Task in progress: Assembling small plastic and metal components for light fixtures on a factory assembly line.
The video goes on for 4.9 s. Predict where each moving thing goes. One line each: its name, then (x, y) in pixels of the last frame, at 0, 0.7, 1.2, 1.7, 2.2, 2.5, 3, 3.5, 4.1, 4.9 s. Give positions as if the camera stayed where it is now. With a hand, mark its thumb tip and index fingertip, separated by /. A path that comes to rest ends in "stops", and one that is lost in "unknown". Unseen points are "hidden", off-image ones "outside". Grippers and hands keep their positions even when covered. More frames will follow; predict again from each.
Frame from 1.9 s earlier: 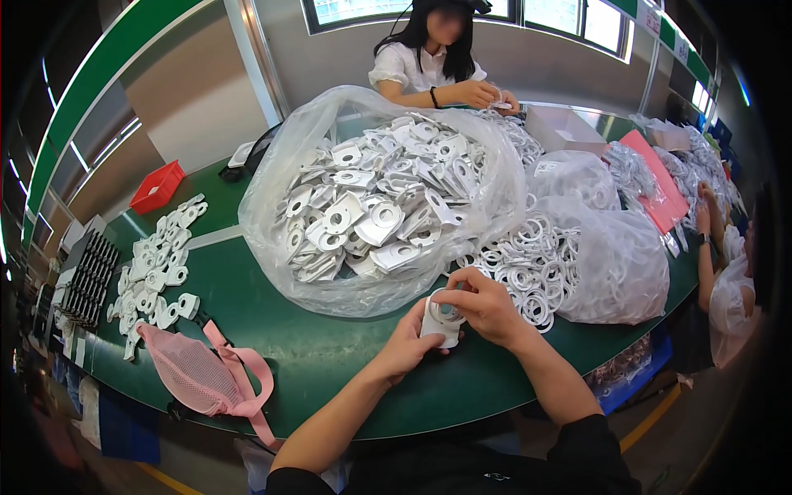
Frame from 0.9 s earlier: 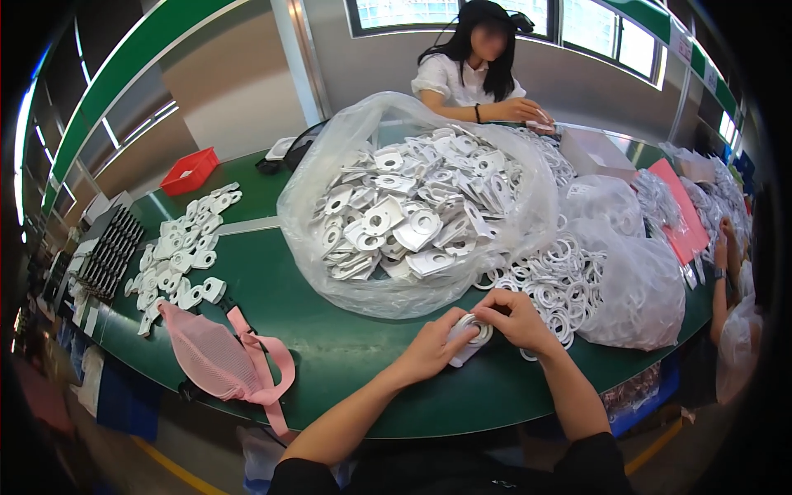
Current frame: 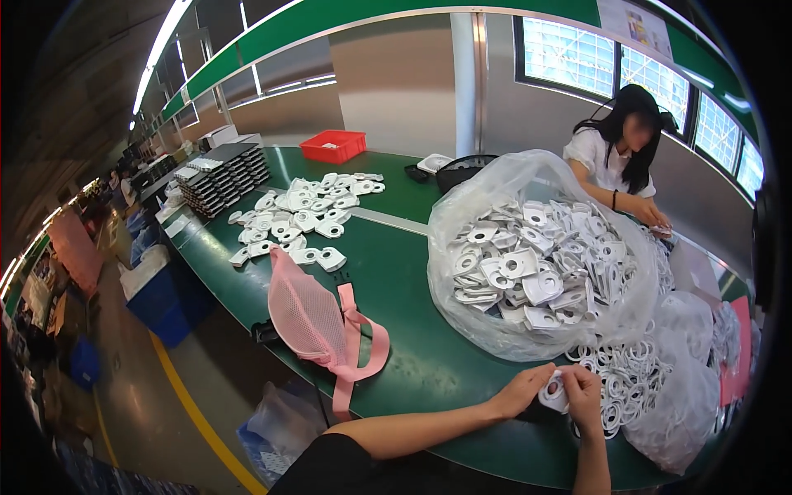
white plastic plate with round hole: (556, 391) (548, 371) (535, 378) hidden hidden hidden hidden hidden hidden hidden
white plastic plate with round hole: hidden hidden hidden hidden (512, 269) (534, 320) (526, 368) (520, 360) (538, 380) (537, 390)
white plastic split ring: (556, 385) (551, 361) (546, 371) hidden hidden hidden hidden hidden hidden hidden
white plastic split ring: hidden hidden hidden hidden hidden hidden hidden (561, 367) (552, 369) (547, 381)
left hand: (555, 373)/(556, 382) (552, 383)/(546, 352) (532, 381)/(547, 354) (386, 233)/(360, 236) (511, 273)/(509, 264) (535, 312)/(535, 315) (532, 353)/(536, 355) (521, 344)/(532, 348) (538, 388)/(546, 365) (543, 392)/(551, 374)
right hand: (567, 373)/(559, 373) (564, 367)/(560, 367) (550, 384)/(555, 362) (614, 369)/(624, 359) (629, 357)/(634, 348) (592, 364)/(599, 360) (562, 373)/(566, 365) (562, 374)/(567, 361) (569, 367)/(568, 359) (558, 369)/(558, 364)

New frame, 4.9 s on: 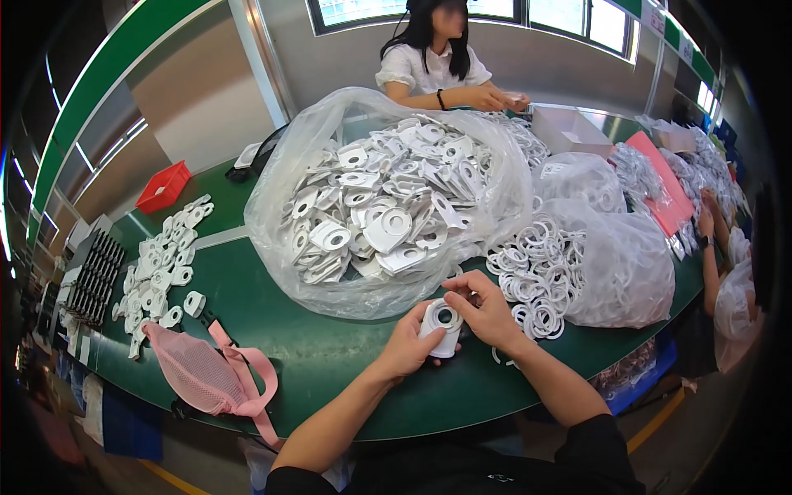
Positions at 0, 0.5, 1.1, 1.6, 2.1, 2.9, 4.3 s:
white plastic plate with round hole: (441, 328) (447, 339) (446, 310) (450, 327) (450, 334) (448, 312) hidden
white plastic split ring: (445, 314) (453, 328) (439, 302) (448, 325) (442, 332) (447, 298) hidden
left hand: (447, 328)/(447, 304) (447, 324)/(442, 321) (438, 313)/(435, 307) (437, 316)/(437, 322) (434, 314)/(426, 325) (439, 320)/(436, 291) (393, 297)/(377, 267)
right hand: (450, 298)/(448, 292) (449, 308)/(449, 309) (456, 293)/(450, 294) (451, 310)/(448, 310) (447, 315)/(446, 312) (460, 307)/(454, 284) (471, 284)/(468, 274)

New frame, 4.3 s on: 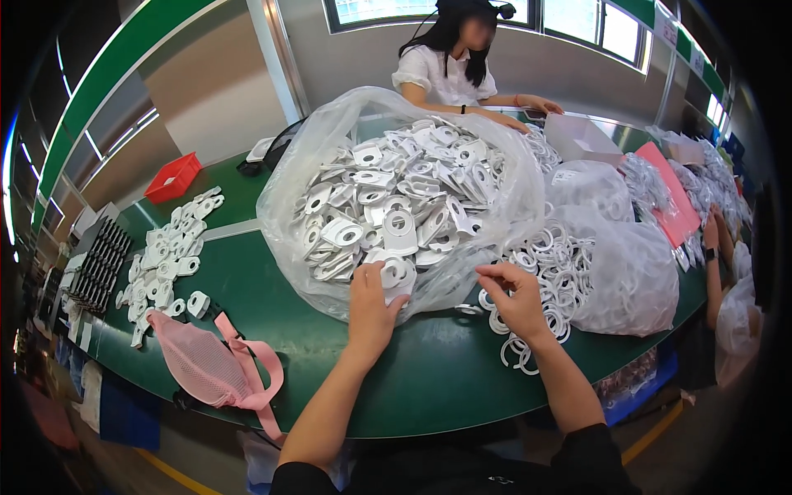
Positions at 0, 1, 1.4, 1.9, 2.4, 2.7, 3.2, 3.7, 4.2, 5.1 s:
white plastic plate with round hole: (396, 277) (442, 319) (434, 319) (447, 318) (450, 328) (450, 330) (454, 339) (448, 306) (457, 329) (438, 312)
white plastic split ring: hidden hidden (516, 340) (481, 265) (456, 313) (456, 317) (460, 327) (442, 296) (452, 326) (435, 299)
left hand: (402, 297)/(388, 266) (444, 309)/(457, 311) (441, 308)/(444, 306) (456, 331)/(457, 303) (456, 337)/(462, 313) (454, 328)/(460, 315) (451, 323)/(453, 323) (434, 307)/(441, 302) (442, 316)/(441, 323) (430, 326)/(430, 298)
right hand: (481, 286)/(478, 276) (478, 335)/(473, 321) (507, 352)/(520, 350) (495, 263)/(487, 255) (461, 309)/(448, 298) (459, 314)/(445, 300) (459, 313)/(456, 312) (463, 289)/(452, 289) (455, 311)/(453, 310) (459, 299)/(457, 290)

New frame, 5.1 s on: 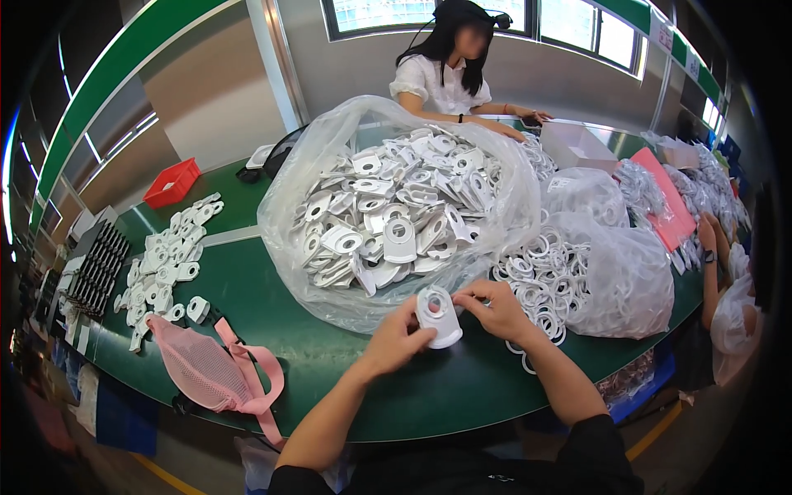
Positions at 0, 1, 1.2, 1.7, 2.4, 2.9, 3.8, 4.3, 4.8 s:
white plastic plate with round hole: hidden (375, 288) (403, 313) (429, 337) (436, 319) (434, 319) (447, 330) (455, 345) (455, 340)
white plastic split ring: hidden hidden hidden hidden (556, 265) (555, 251) (461, 321) (464, 333) (463, 331)
left hand: (430, 331)/(430, 303) (374, 287)/(372, 281) (402, 303)/(412, 293) (422, 310)/(436, 315) (423, 303)/(442, 301) (435, 314)/(442, 304) (448, 342)/(455, 311) (455, 351)/(466, 325) (460, 343)/(463, 317)
right hand: (458, 305)/(456, 296) (459, 266)/(452, 251) (479, 273)/(476, 251) (440, 339)/(434, 329) (558, 265)/(563, 258) (562, 251)/(566, 242) (465, 320)/(455, 314) (469, 330)/(454, 327) (467, 311)/(462, 304)

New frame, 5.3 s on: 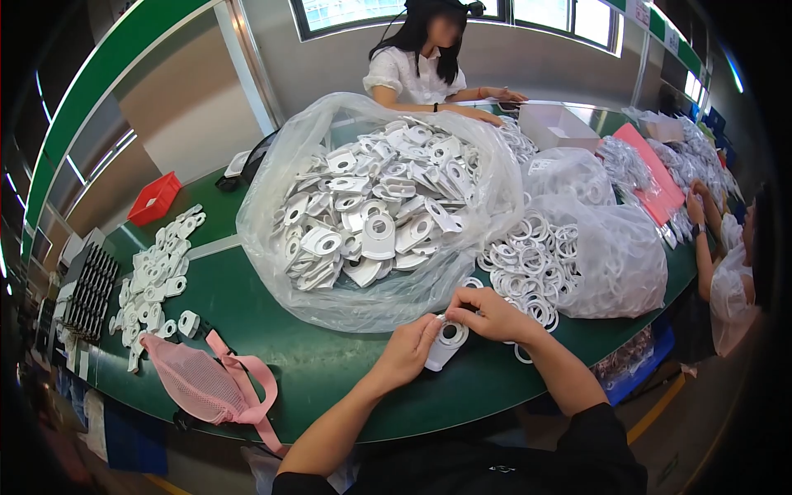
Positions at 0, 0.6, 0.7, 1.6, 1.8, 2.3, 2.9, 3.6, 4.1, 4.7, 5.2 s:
white plastic plate with round hole: (445, 343) (447, 314) (453, 318) (442, 309) (449, 315) (434, 311) (166, 252) hidden hidden hidden hidden
white plastic plate with round hole: hidden hidden hidden hidden hidden hidden hidden (329, 238) (435, 339) (435, 324) (441, 318)
white plastic split ring: (452, 332) (438, 310) (444, 315) (436, 300) (444, 308) (432, 298) hidden hidden hidden hidden hidden
white plastic split ring: hidden hidden hidden hidden hidden hidden hidden hidden hidden (518, 249) (488, 262)
left hand: (443, 326)/(443, 327) (443, 322)/(438, 310) (439, 317)/(444, 317) (437, 315)/(432, 305) (447, 327)/(435, 306) (429, 315)/(424, 286) (155, 243)/(157, 246) (325, 237)/(326, 227) (424, 309)/(457, 314) (439, 316)/(447, 305) (447, 324)/(445, 301)
right hand: (451, 317)/(455, 318) (452, 295)/(446, 296) (452, 296)/(447, 299) (451, 295)/(451, 295) (449, 302)/(458, 300) (460, 295)/(461, 296) (468, 287)/(467, 281) (484, 320)/(487, 297) (444, 343)/(437, 314) (517, 264)/(519, 246) (492, 268)/(487, 261)

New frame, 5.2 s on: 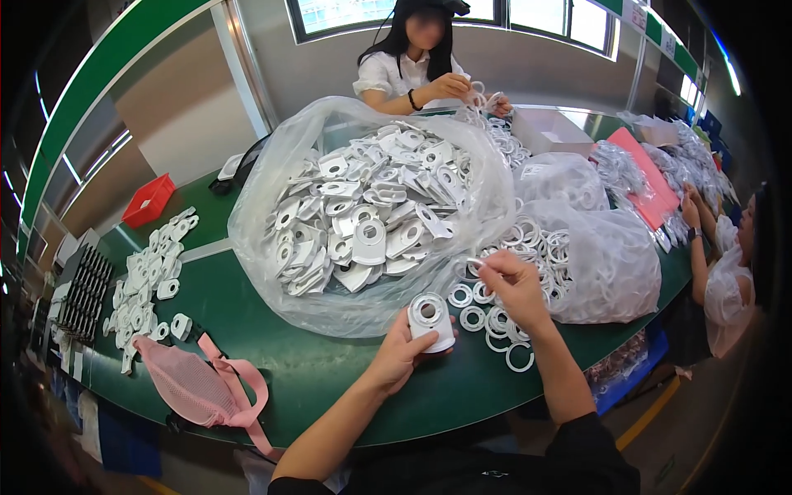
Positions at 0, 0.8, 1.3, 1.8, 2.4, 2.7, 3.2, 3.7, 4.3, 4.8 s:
white plastic plate with round hole: (431, 323) (436, 325) (436, 333) (442, 355) (441, 325) (443, 335) (433, 309) (433, 321) hidden hidden
white plastic split ring: (478, 267) (436, 312) (440, 319) (446, 344) (433, 324) (439, 334) (428, 298) (436, 307) hidden hidden
left hand: (437, 330)/(435, 306) (440, 333)/(439, 305) (443, 336)/(441, 313) (435, 330)/(432, 336) (418, 316)/(433, 318) (429, 324)/(433, 335) (431, 319)/(422, 303) (431, 333)/(424, 305) (221, 232)/(206, 232) (288, 254)/(276, 248)
right hand: (482, 274)/(477, 267) (448, 305)/(450, 304) (443, 307)/(441, 302) (444, 326)/(447, 326) (444, 308)/(439, 307) (443, 318)/(441, 316) (443, 302)/(448, 308) (443, 312)/(440, 303) (454, 298)/(450, 288) (472, 327)/(475, 305)

